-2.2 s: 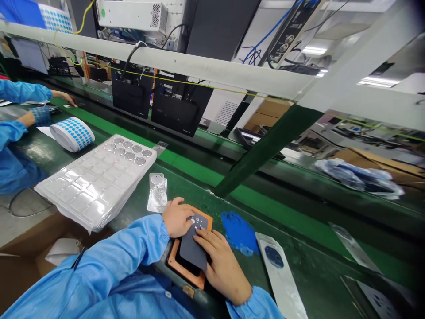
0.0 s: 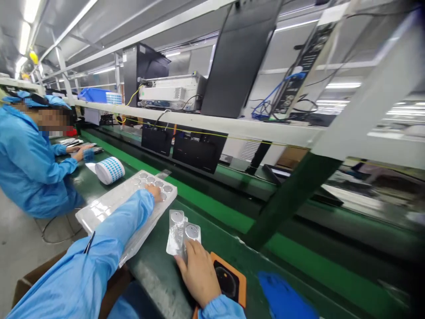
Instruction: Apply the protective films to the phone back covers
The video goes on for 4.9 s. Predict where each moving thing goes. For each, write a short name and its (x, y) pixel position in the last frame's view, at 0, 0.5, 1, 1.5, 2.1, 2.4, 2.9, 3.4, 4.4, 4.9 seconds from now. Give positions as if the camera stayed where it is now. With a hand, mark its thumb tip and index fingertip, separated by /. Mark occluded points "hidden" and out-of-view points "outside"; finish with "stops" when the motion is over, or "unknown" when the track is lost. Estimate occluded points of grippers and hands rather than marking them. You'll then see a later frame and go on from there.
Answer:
phone back cover, grey and silver: outside outside outside outside outside outside (220, 317) outside outside outside
round camera protective film: hidden (195, 234) (222, 279) (223, 277) (226, 281) (225, 281) (223, 279) stops
round blue peel-off liner: outside outside outside outside outside outside (230, 289) (228, 299) (234, 305) (271, 292)
left hand: (165, 190)/(162, 187) (193, 225)/(191, 223) (196, 275)/(201, 276) (211, 269)/(219, 274) (216, 285)/(226, 286) (215, 279)/(222, 282) (222, 313)/(227, 296) (216, 318)/(226, 305) outside/(231, 309) (212, 311)/(220, 294)
right hand: (180, 255)/(184, 241) (202, 252)/(200, 238) (221, 291)/(218, 279) (226, 298)/(220, 277) outside outside (229, 313)/(236, 299) (228, 313)/(224, 311) outside (291, 301)/(289, 305)

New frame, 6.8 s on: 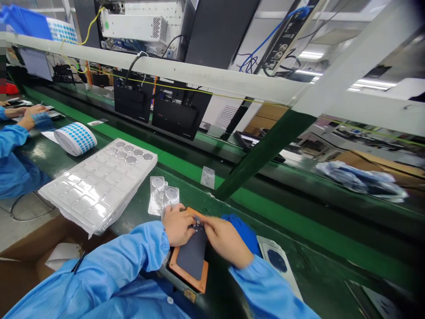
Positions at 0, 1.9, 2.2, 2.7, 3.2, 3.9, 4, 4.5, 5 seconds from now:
phone back cover, grey and silver: (193, 250) (175, 204) (170, 205) stops
phone back cover, grey and silver: (281, 270) (281, 270) (281, 270) (281, 270) (281, 270) (281, 270) (281, 270) (281, 270) (281, 281)
round camera protective film: hidden (140, 153) (170, 195) (206, 242) (206, 245) (199, 232) (198, 229) stops
left hand: (195, 230)/(195, 226) (141, 155)/(139, 155) (162, 187)/(159, 178) (201, 243)/(197, 234) (195, 237)/(198, 231) (174, 233)/(179, 232) (174, 233)/(179, 234) (179, 231)/(185, 232) (190, 236)/(198, 233)
right hand: (205, 227)/(193, 219) (167, 215)/(172, 210) (174, 222)/(183, 203) (205, 248)/(210, 232) (212, 258)/(216, 237) (201, 225)/(193, 217) (199, 224)/(191, 214) (200, 236)/(192, 231) (276, 266)/(294, 269)

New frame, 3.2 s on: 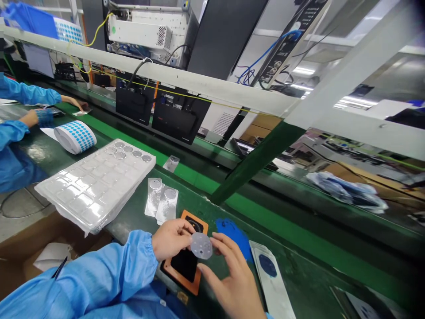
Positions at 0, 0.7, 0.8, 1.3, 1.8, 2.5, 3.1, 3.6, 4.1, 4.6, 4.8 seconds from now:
phone back cover, grey and silver: (273, 282) (273, 282) (273, 282) (273, 282) (272, 283) (293, 283) (187, 269) (184, 272) (188, 270) (190, 267) (191, 265)
round camera protective film: (201, 245) (194, 232) (193, 230) (193, 229) (193, 228) (194, 231) (192, 227) stops
round blue peel-off liner: (268, 265) (268, 265) (268, 265) (268, 265) (268, 265) (293, 260) (196, 242) (194, 245) (197, 245) (198, 243) (234, 246)
left hand: (191, 237)/(194, 232) (170, 233)/(175, 232) (170, 233)/(175, 234) (175, 231)/(181, 232) (186, 237)/(193, 234) (194, 236)/(196, 234) (187, 257)/(196, 250) (184, 258)/(195, 250) (186, 257)/(195, 249) (190, 256)/(198, 247) (187, 256)/(196, 243)
right hand: (206, 258)/(211, 237) (197, 226)/(189, 217) (195, 225)/(188, 215) (195, 236)/(187, 232) (266, 268)/(283, 271) (302, 265)/(299, 266) (195, 254)/(194, 245) (196, 257)/(190, 250) (199, 256)/(194, 255) (199, 253)/(196, 261) (234, 238)/(232, 239)

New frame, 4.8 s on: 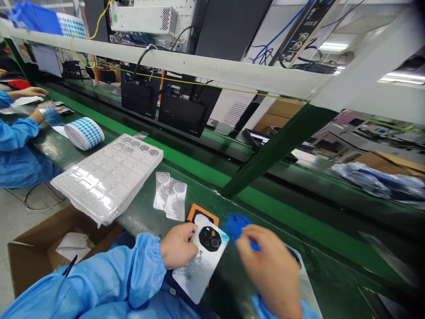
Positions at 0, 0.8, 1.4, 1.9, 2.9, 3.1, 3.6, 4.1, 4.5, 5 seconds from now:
phone back cover, grey and silver: (201, 259) (223, 267) (204, 236) (201, 236) (196, 244) (194, 245) (198, 240) (185, 200) (174, 196) (175, 196)
left hand: (197, 249)/(205, 237) (212, 248)/(221, 246) (178, 231)/(186, 225) (178, 227)/(186, 222) (200, 230)/(194, 217) (199, 236)/(191, 218) (199, 236)/(192, 224) unknown
right hand: (247, 233)/(245, 234) (222, 263)/(217, 242) (210, 237)/(198, 222) (209, 237)/(196, 225) (192, 197)/(192, 191) (190, 199)/(193, 193) (210, 231)/(216, 229) (176, 223)/(177, 202) (166, 209)/(170, 198) (168, 206)/(170, 200)

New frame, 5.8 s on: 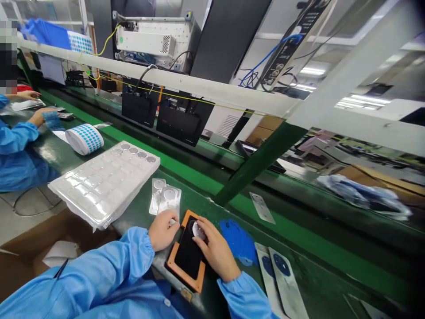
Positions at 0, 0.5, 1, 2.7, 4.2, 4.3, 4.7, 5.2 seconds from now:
phone back cover, grey and silver: (288, 283) (288, 283) (288, 283) (189, 263) (211, 268) (215, 262) (198, 241) (196, 243)
round blue peel-off liner: (281, 264) (281, 264) (281, 264) (200, 241) hidden hidden hidden hidden
left hand: (178, 222)/(179, 221) (181, 225)/(185, 226) (192, 234)/(198, 234) (187, 255)/(194, 251) (208, 266)/(215, 251) (195, 252)/(202, 237) (177, 234)/(184, 230) (176, 233)/(183, 229)
right hand: (199, 233)/(198, 218) (202, 236)/(193, 227) (233, 242)/(228, 233) (202, 253)/(197, 249) (206, 273)/(208, 250) (214, 260)/(207, 239) (206, 246)/(196, 232) (205, 248)/(195, 233)

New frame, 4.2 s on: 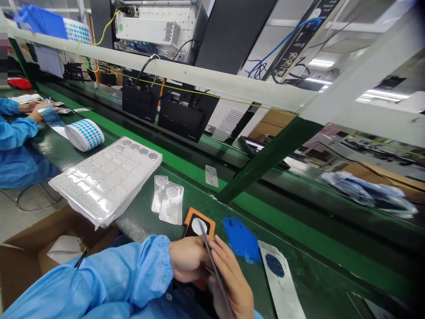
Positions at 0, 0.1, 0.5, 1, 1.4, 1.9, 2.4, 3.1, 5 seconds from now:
phone back cover, grey and silver: (216, 270) (219, 265) (201, 241) (199, 243) (199, 239) (195, 246) (194, 250) (196, 247) (174, 198)
left hand: (212, 267)/(219, 252) (198, 252)/(206, 237) (180, 233)/(187, 229) (179, 232)/(185, 229) (181, 229)/(188, 225) (199, 229)/(201, 220) (198, 237)/(191, 221) (196, 248)/(192, 231) unknown
right hand: (210, 274)/(212, 252) (218, 261)/(212, 240) (209, 246)/(199, 231) (208, 247)/(198, 232) (209, 250)/(196, 233) (215, 254)/(198, 234) (189, 201)/(190, 197) (209, 229)/(210, 226) (169, 203)/(170, 205)

